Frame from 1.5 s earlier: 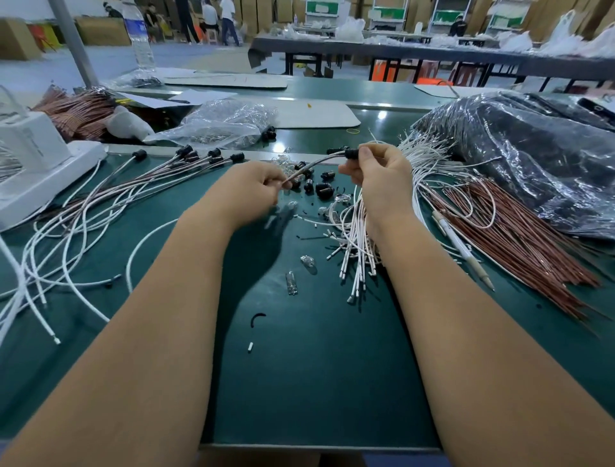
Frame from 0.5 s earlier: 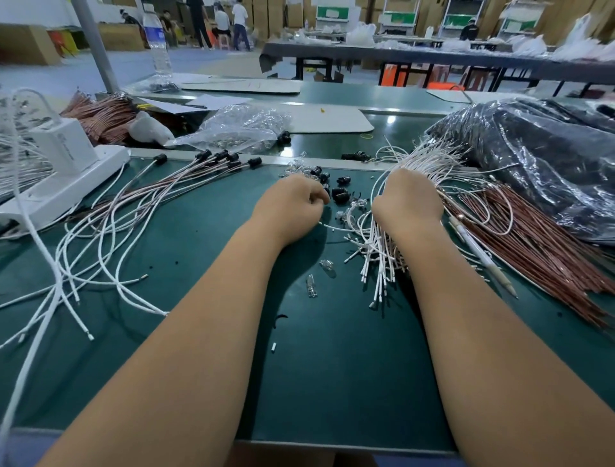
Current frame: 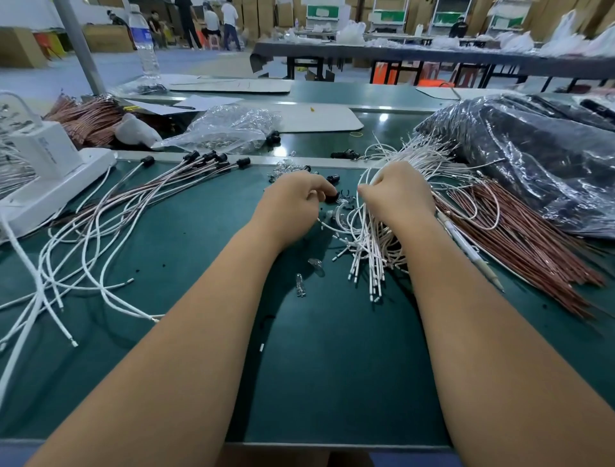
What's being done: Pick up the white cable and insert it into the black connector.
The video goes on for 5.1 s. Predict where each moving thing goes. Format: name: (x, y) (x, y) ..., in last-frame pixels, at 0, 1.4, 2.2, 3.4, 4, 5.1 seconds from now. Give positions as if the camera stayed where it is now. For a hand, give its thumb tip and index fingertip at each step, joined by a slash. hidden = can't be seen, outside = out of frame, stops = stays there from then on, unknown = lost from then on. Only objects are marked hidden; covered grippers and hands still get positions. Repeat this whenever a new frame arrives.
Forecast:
white cable: (369, 173) (330, 121) (379, 136) (414, 152) (407, 153) (388, 160)
black connector: hidden hidden hidden (313, 201) (303, 168) (323, 176)
left hand: (306, 193)/(334, 193) (319, 158)/(328, 162) (328, 174)/(329, 179) (309, 202)/(326, 195) (303, 176)/(304, 163) (322, 189)/(319, 171)
right hand: (369, 190)/(381, 199) (328, 175)/(331, 184) (347, 160)/(348, 163) (363, 171)/(362, 164) (344, 172)/(345, 167) (335, 159)/(320, 167)

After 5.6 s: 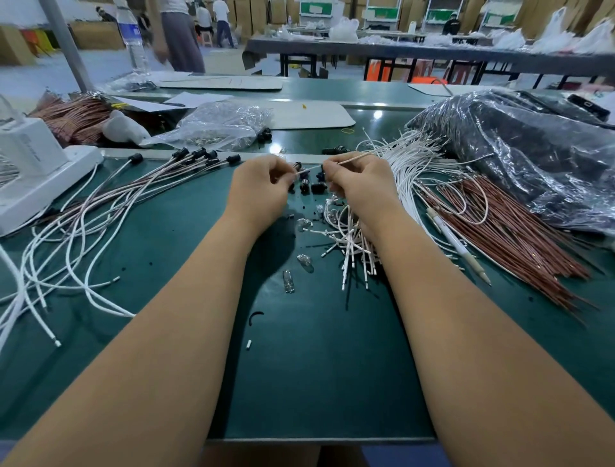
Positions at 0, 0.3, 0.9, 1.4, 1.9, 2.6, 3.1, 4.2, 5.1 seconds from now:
white cable: (370, 154) (305, 157) (299, 168) (311, 174) (308, 167) (291, 166) (296, 175) (299, 174) (275, 170)
black connector: (325, 167) (360, 148) (342, 156) (322, 171) (318, 167) (307, 159) (309, 172) (310, 169) (291, 167)
small metal spring: hidden hidden hidden hidden hidden (301, 222) hidden hidden (259, 220)
left hand: (289, 173)/(294, 172) (224, 176)/(228, 171) (271, 177)/(275, 189) (309, 178)/(315, 177) (312, 171)/(319, 169) (298, 167)/(300, 165) (300, 176)/(301, 175) (303, 170)/(302, 172) (283, 164)/(283, 171)
right hand: (324, 167)/(323, 168) (363, 146)/(360, 148) (343, 153)/(343, 154) (324, 166)/(324, 164) (322, 162)/(320, 159) (336, 166)/(343, 149) (327, 162)/(325, 160) (330, 162)/(321, 166) (448, 173)/(443, 167)

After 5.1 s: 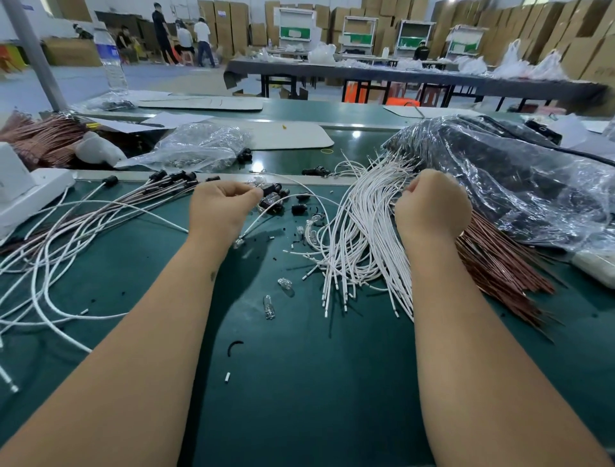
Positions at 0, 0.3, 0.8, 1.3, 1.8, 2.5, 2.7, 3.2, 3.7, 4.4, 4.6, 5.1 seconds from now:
white cable: (255, 193) (286, 199) (249, 170) (274, 186) (273, 191) (277, 200) (280, 198) (282, 190) (276, 191) (276, 202) stops
black connector: (270, 190) (302, 196) (264, 157) (287, 180) (284, 186) (289, 196) (292, 194) (302, 182) (295, 184) (293, 196) stops
brown cable: (415, 181) (345, 150) (328, 156) (344, 179) (360, 170) (362, 169) (350, 167) (341, 173) (304, 182) (281, 201) (304, 191) (302, 193)
left hand: (262, 187)/(262, 193) (294, 191)/(295, 201) (254, 163)/(257, 166) (276, 181)/(277, 184) (274, 189)/(276, 192) (279, 197)/(282, 200) (281, 194)/(282, 198) (273, 196)/(272, 195) (269, 196)/(275, 187) (283, 204)/(289, 202) (286, 201)/(288, 206) (285, 202)/(285, 210)
right hand: (420, 193)/(416, 188) (351, 151)/(347, 150) (356, 158)/(353, 150) (298, 179)/(294, 179) (327, 175)/(325, 174) (349, 172)/(345, 170) (317, 180)/(316, 182) (308, 179)/(306, 182) (301, 185)/(300, 182) (304, 187)/(304, 191) (307, 189)/(304, 189) (306, 191)/(302, 195)

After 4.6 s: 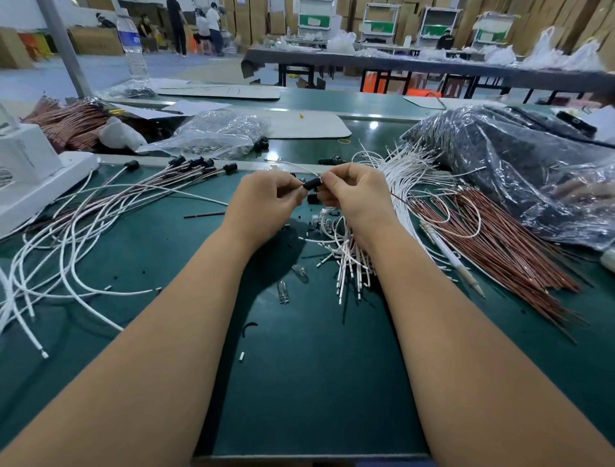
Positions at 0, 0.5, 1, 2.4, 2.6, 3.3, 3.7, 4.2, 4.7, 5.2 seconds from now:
white cable: (297, 189) (295, 190) (298, 188) (293, 187) (291, 188) (289, 179) (284, 182) (293, 172) (300, 181) (302, 180)
black connector: (312, 183) (309, 184) (312, 184) (307, 184) (306, 184) (302, 170) (294, 174) (305, 157) (310, 178) (312, 178)
brown cable: (321, 180) (319, 181) (321, 180) (297, 187) (295, 188) (292, 179) (288, 180) (295, 172) (303, 181) (305, 181)
left hand: (302, 189)/(304, 195) (301, 191)/(301, 198) (301, 188)/(302, 196) (300, 189)/(302, 191) (298, 189)/(303, 189) (295, 181)/(299, 176) (293, 182)/(303, 175) (300, 177)/(300, 176) (300, 184)/(302, 191) (302, 184)/(305, 190)
right hand: (324, 178)/(321, 178) (322, 179)/(319, 184) (322, 175)/(325, 180) (303, 185)/(307, 185) (302, 182)/(305, 185) (293, 188)/(298, 173) (290, 192)/(293, 172) (296, 174)/(306, 162) (313, 182)/(314, 178) (315, 179)/(316, 176)

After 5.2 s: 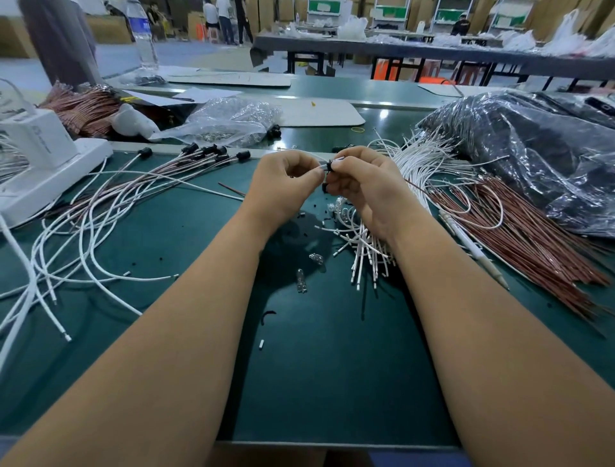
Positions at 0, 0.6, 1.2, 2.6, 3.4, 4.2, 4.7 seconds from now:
white cable: (319, 168) (321, 169) (322, 172) (318, 174) (311, 172) stops
brown cable: (322, 168) (326, 170) (326, 173) (317, 177) (337, 160) stops
left hand: (319, 171)/(322, 178) (327, 178)/(328, 184) (330, 175)/(332, 179) (326, 180)/(325, 192) (318, 173)/(316, 177) stops
right hand: (332, 166)/(334, 163) (334, 169)/(336, 167) (334, 169)/(336, 168) (333, 173)/(334, 168) (342, 150)/(339, 163) (338, 162)/(338, 165) (338, 166)/(334, 165)

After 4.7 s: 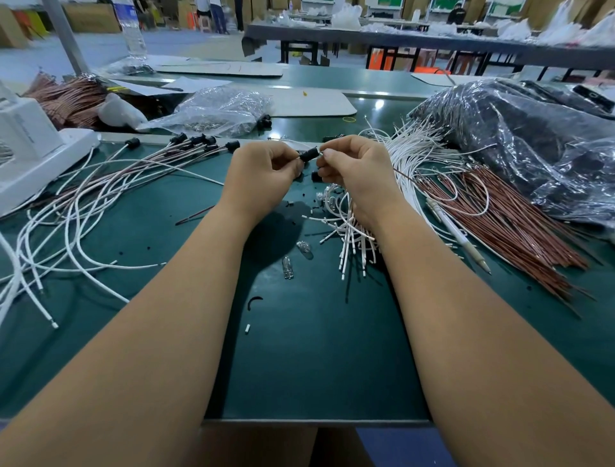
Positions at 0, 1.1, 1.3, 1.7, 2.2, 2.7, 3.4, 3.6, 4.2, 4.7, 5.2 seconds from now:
white cable: (295, 160) (300, 158) (299, 157) (299, 157) (280, 157) (290, 164) (296, 166) (296, 171) (297, 175) (299, 175) (295, 171)
black connector: (308, 154) (315, 153) (313, 152) (312, 152) (294, 147) (304, 159) (310, 163) (309, 167) (310, 172) (312, 172) (309, 167)
brown cable: (320, 150) (325, 148) (324, 147) (322, 149) (280, 159) (291, 165) (297, 167) (297, 172) (297, 176) (300, 176) (296, 172)
left hand: (298, 164)/(301, 169) (303, 160)/(304, 166) (303, 158)/(303, 166) (302, 163)/(304, 168) (284, 160)/(290, 166) (292, 165)/(297, 168) (302, 168)/(302, 175) (304, 173)/(300, 183) (302, 174)/(299, 188) (305, 176)/(302, 190) (301, 170)/(304, 179)
right hand: (326, 156)/(322, 154) (329, 153)/(327, 153) (328, 153)/(324, 153) (314, 160)/(316, 160) (306, 182)/(317, 186) (332, 157)/(320, 157) (320, 154)/(320, 158) (318, 160)/(319, 165) (319, 165)/(326, 168) (320, 160)/(327, 167) (314, 157)/(325, 166)

